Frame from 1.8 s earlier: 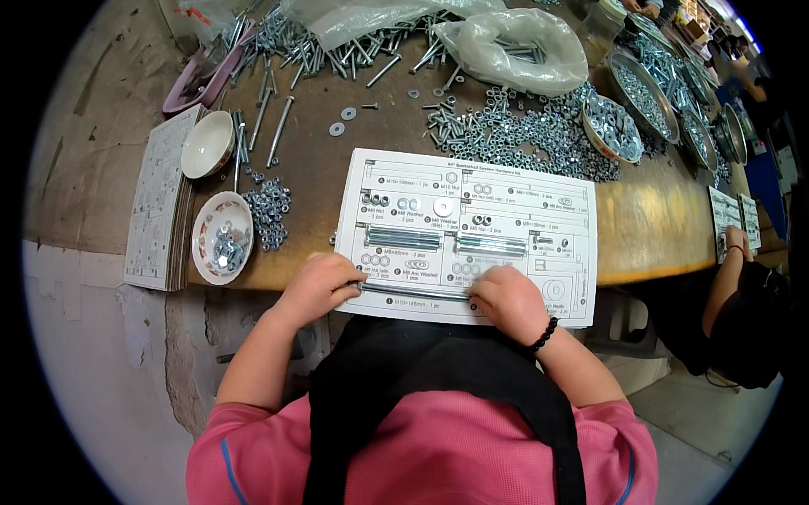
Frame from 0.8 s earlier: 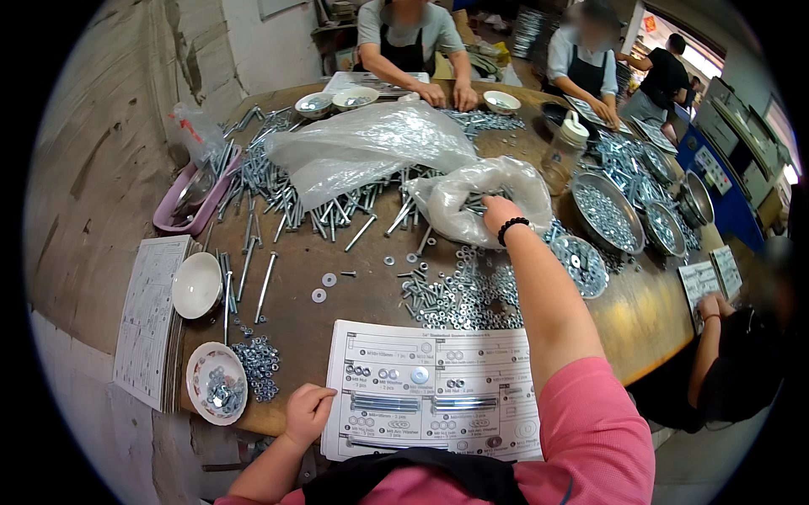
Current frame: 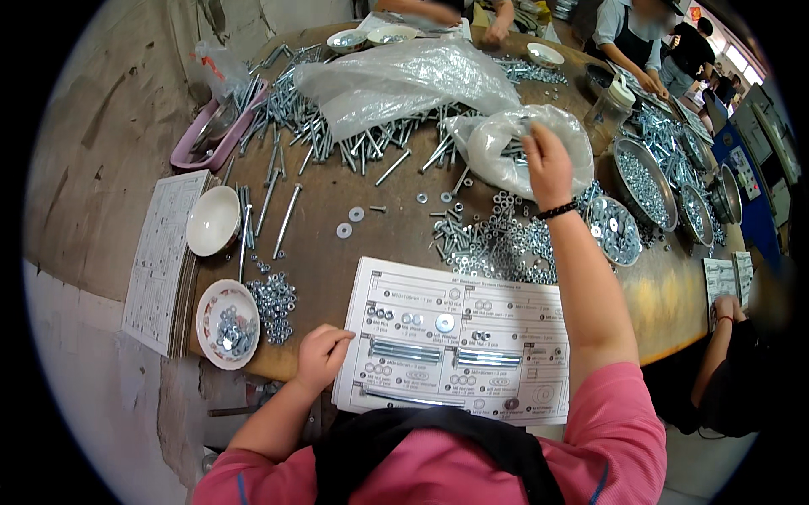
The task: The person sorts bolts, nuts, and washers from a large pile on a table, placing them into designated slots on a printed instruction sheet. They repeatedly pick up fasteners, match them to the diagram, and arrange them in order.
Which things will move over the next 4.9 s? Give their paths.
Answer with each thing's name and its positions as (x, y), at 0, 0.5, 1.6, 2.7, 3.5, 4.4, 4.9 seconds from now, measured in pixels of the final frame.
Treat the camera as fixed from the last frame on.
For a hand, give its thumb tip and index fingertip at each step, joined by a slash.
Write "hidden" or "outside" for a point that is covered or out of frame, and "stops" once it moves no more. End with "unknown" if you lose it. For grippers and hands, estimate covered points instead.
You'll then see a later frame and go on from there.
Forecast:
thick steel hex bolt: (527, 129) (391, 281) (410, 288) (410, 288) (410, 288) (426, 288) (414, 288)
left hand: (347, 340)/(351, 335) (347, 327)/(351, 319) (356, 302)/(358, 284) (335, 311)/(339, 300) (345, 306)/(350, 296) (412, 289)/(415, 276) (379, 308)/(378, 289)
right hand: (521, 143)/(526, 129) (403, 292)/(399, 279) (536, 298)/(538, 292) (639, 253)/(640, 251) (556, 275)/(558, 259) (477, 403)/(477, 389) (554, 393)/(566, 375)

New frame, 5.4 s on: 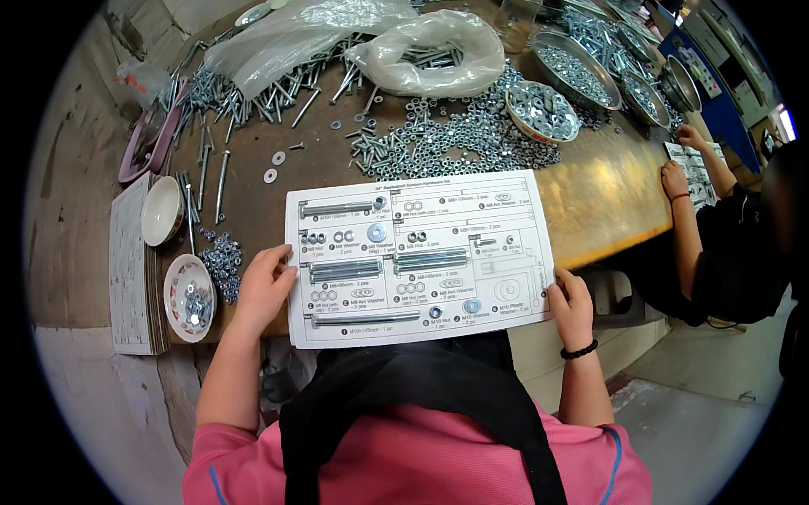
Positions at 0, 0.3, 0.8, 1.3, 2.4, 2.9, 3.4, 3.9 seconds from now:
printed instruction sheet: (420, 259) (427, 258) (540, 251) (579, 243) (614, 217) stops
extra-long steel bolt: (365, 318) (375, 318) (521, 298) (581, 289) (621, 258) stops
thick steel hex bolt: (336, 208) (347, 207) (486, 197) (540, 201) (576, 184) stops
large hex nut: (379, 202) (391, 203) (525, 192) (568, 194) (597, 177) stops
large hex nut: (435, 312) (444, 312) (577, 287) (619, 269) (642, 243) stops
short steel bolt: hidden hidden hidden hidden hidden (354, 168) (321, 160) (331, 167)
small hex nut: hidden hidden hidden hidden hidden hidden (447, 162) (467, 154)
left hand: (291, 271)/(287, 250) (292, 262)/(295, 247) (442, 256)/(442, 242) (494, 301)/(505, 260) (357, 178)/(367, 155) (350, 173)/(349, 165) (330, 167)/(326, 163) (329, 174)/(329, 166)
right hand: (551, 290)/(556, 271) (557, 290)/(558, 270) (611, 290)/(602, 276) (614, 283)/(602, 267) (566, 208)/(561, 199) (432, 190)/(429, 186) (455, 167)/(452, 162) (465, 156)/(473, 155)

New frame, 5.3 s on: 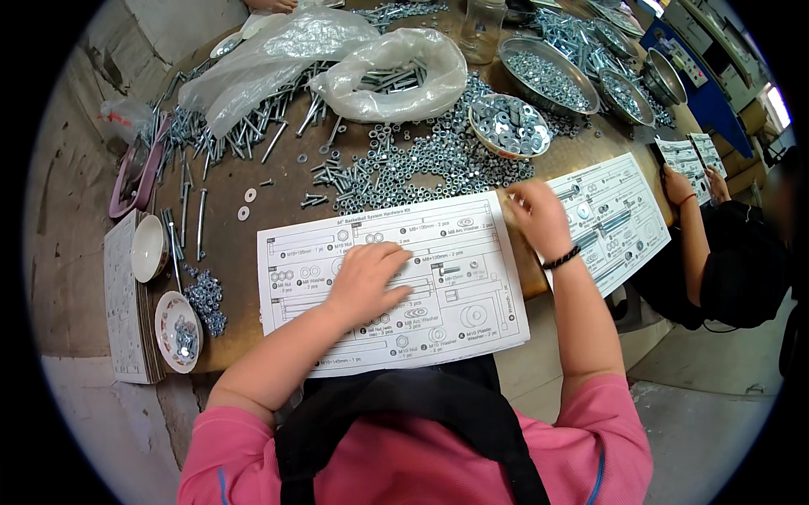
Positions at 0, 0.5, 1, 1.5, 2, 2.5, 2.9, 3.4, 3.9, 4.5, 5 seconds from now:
medium steel washer: hidden hidden (515, 123) (437, 331) stops
large hex nut: hidden hidden hidden hidden hidden hidden hidden hidden (373, 148) (347, 233) (340, 235)
left hand: (406, 293)/(408, 257) (380, 308)/(383, 264) (380, 306)/(382, 263) (378, 305)/(383, 260) (381, 303)/(384, 260) (315, 210)/(315, 188) (342, 159)/(342, 144) (348, 150)/(342, 133) (352, 148)/(346, 133) (315, 156)/(314, 146) (253, 216)/(243, 208)
right hand: (506, 204)/(509, 194) (505, 138)/(516, 133) (513, 132)/(512, 121) (446, 329)/(447, 321) (445, 309)/(442, 294) (424, 226)/(422, 220) (393, 160)/(382, 152) (380, 156)/(378, 151) (377, 155)/(373, 147) (361, 236)/(354, 230) (416, 292)/(409, 282)

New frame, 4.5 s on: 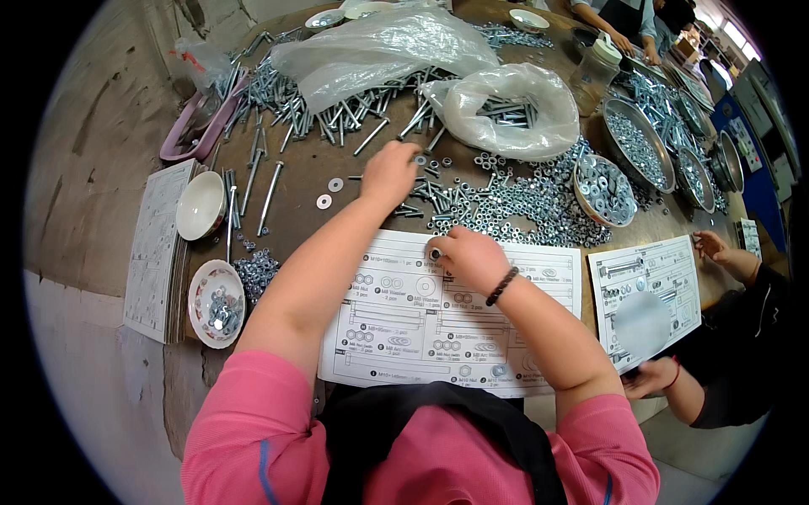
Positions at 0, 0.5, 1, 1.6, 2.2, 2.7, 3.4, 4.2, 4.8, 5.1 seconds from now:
large hex nut: hidden (487, 321) (464, 369) stops
large flat washer: (324, 201) (320, 198) (326, 209) (425, 283) stops
small steel washer: hidden hidden hidden hidden hidden hidden (396, 282) (375, 277) hidden hidden
left hand: (412, 164)/(412, 152) (326, 204)/(316, 193) (334, 208)/(328, 202) (409, 290)/(418, 287) (248, 289)/(241, 273) (243, 299)/(241, 295) (396, 282)/(389, 275) (358, 294)/(367, 275) (317, 311)/(286, 280) (296, 315)/(279, 291)
right hand: (445, 258)/(439, 251) (490, 328)/(486, 318) (472, 368)/(470, 353) (481, 351)/(481, 340) (475, 344)/(473, 331) (457, 344)/(454, 332) (422, 300)/(421, 293) (415, 290)/(401, 277) (324, 282)/(314, 276) (319, 289)/(311, 283)

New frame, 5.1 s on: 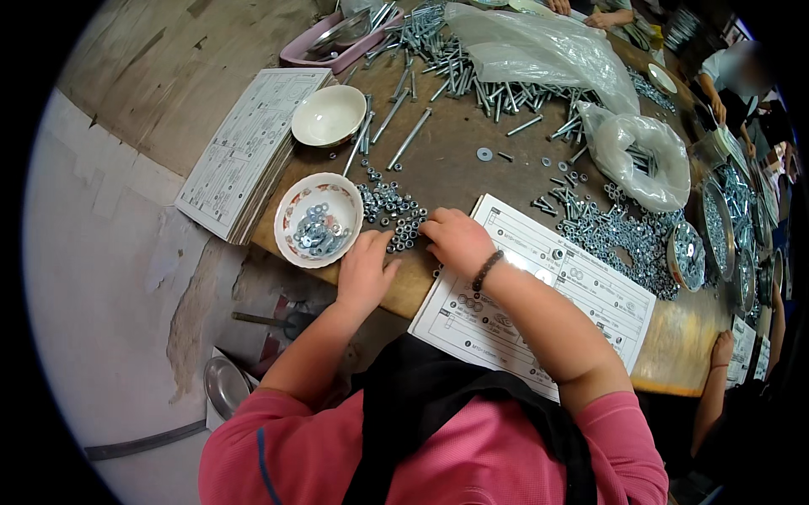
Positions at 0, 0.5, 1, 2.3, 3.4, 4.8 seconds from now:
pair of hex nuts: hidden (416, 240) (496, 239) (567, 300) stops
three hex nuts: hidden (402, 254) (404, 251) (488, 249) stops
left hand: (396, 260)/(389, 230) (407, 263)/(402, 248) (402, 257)/(398, 245) (476, 253)/(482, 240) (488, 108)/(476, 101) (461, 254)/(473, 250)
right hand: (433, 244)/(427, 235) (424, 241)/(419, 238) (493, 248)/(492, 236) (564, 329)/(566, 318) (527, 345)/(527, 338) (556, 314)/(557, 306)

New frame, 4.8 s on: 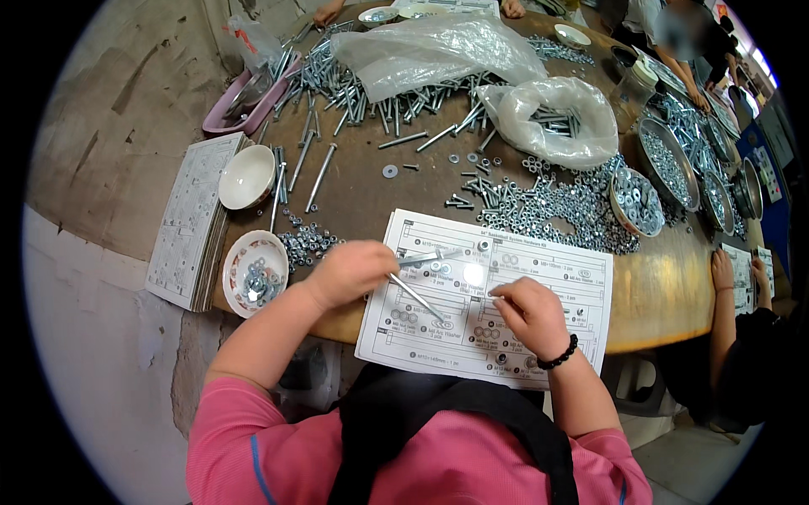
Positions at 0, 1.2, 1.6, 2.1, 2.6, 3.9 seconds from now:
bunch of three long bolts: (415, 274) (436, 299) stops
pair of long steel bolts: hidden hidden (405, 139) (410, 137) (449, 108) (494, 238)
long steel bolt: hidden (488, 139) (488, 139) (488, 139) (490, 137) (559, 254)
left hand: (383, 273)/(392, 267) (407, 306)/(418, 286) (408, 307)/(417, 289) (407, 149)/(411, 139) (433, 118)/(433, 113) (459, 246)/(473, 233)
right hand: (493, 306)/(493, 298) (465, 317)/(473, 303) (459, 318)/(465, 306) (461, 323)/(460, 303) (492, 161)/(486, 157) (580, 268)/(580, 264)

